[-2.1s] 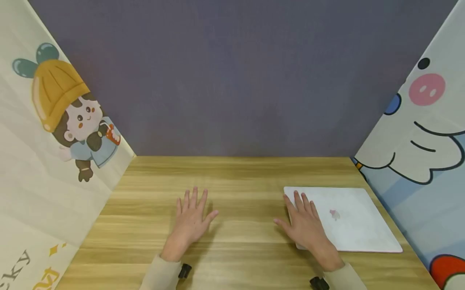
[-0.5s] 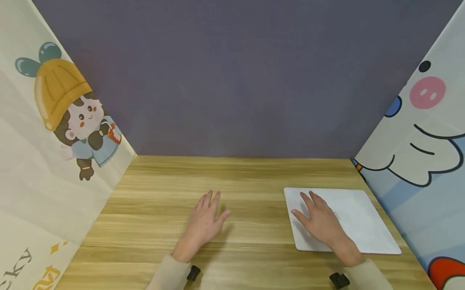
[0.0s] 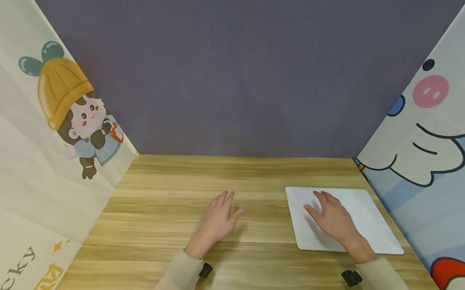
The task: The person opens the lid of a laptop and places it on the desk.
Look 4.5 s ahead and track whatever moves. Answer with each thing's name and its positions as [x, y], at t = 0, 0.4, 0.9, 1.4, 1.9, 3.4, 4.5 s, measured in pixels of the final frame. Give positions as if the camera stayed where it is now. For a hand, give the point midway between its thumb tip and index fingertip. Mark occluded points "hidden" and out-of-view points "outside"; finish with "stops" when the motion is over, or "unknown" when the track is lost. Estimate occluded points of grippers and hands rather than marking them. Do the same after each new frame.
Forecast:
left hand: [239, 202] [248, 202] [256, 199] [262, 198] [271, 200] [284, 205] [294, 206]
right hand: [314, 200] [321, 199] [336, 197] [345, 198] [360, 199] [371, 210] [373, 212]

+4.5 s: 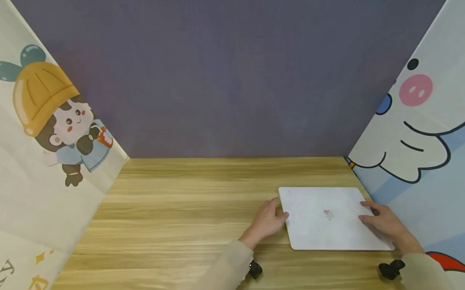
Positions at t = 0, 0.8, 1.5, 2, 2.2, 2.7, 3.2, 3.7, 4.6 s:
silver Apple laptop: [333, 217] [333, 218] [333, 218] [332, 218] [330, 219] [324, 220] [318, 220] [314, 220] [304, 219]
left hand: [287, 207] [294, 212] [293, 217] [291, 217] [289, 217] [283, 216] [278, 216] [275, 216] [265, 214]
right hand: [366, 211] [365, 210] [365, 210] [364, 211] [363, 212] [358, 213] [354, 214] [351, 217] [341, 217]

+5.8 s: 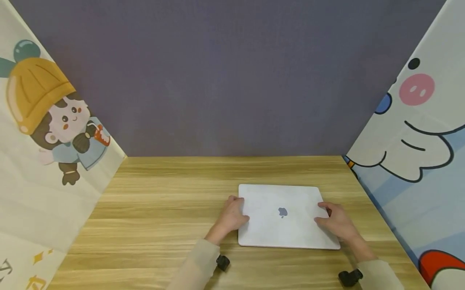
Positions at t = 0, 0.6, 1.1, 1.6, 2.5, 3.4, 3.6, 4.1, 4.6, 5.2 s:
silver Apple laptop: [285, 216] [275, 215] [267, 215] [261, 216] [251, 215] [247, 216] stops
left hand: [247, 210] [237, 209] [230, 210] [223, 210] [214, 210] [210, 211] [210, 211] [211, 214] stops
right hand: [321, 214] [311, 214] [303, 214] [297, 213] [287, 213] [282, 213] stops

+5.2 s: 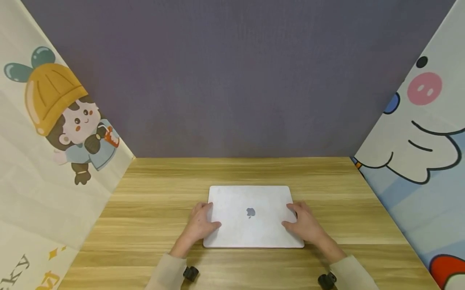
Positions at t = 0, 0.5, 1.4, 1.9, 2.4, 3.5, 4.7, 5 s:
left hand: [217, 216] [215, 215] [216, 220] [216, 227] [216, 230] stops
right hand: [288, 216] [288, 220] [282, 239] stops

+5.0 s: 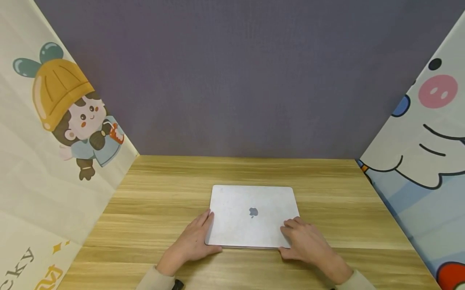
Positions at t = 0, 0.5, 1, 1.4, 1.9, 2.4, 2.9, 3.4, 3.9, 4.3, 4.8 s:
right hand: [284, 244] [285, 243] [286, 245] [286, 246] [286, 247] [287, 244] [287, 238] [286, 228] [286, 218] [286, 213] [286, 206]

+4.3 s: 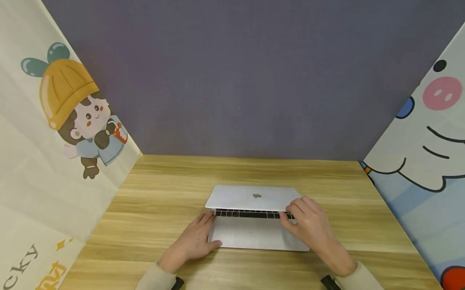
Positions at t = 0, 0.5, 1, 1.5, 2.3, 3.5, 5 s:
silver Apple laptop: [256, 216] [257, 216] [256, 216] [256, 215] [256, 212] [256, 207] [255, 204]
right hand: [288, 214] [289, 207] [287, 198] [288, 191] [287, 182] [286, 169] [283, 159]

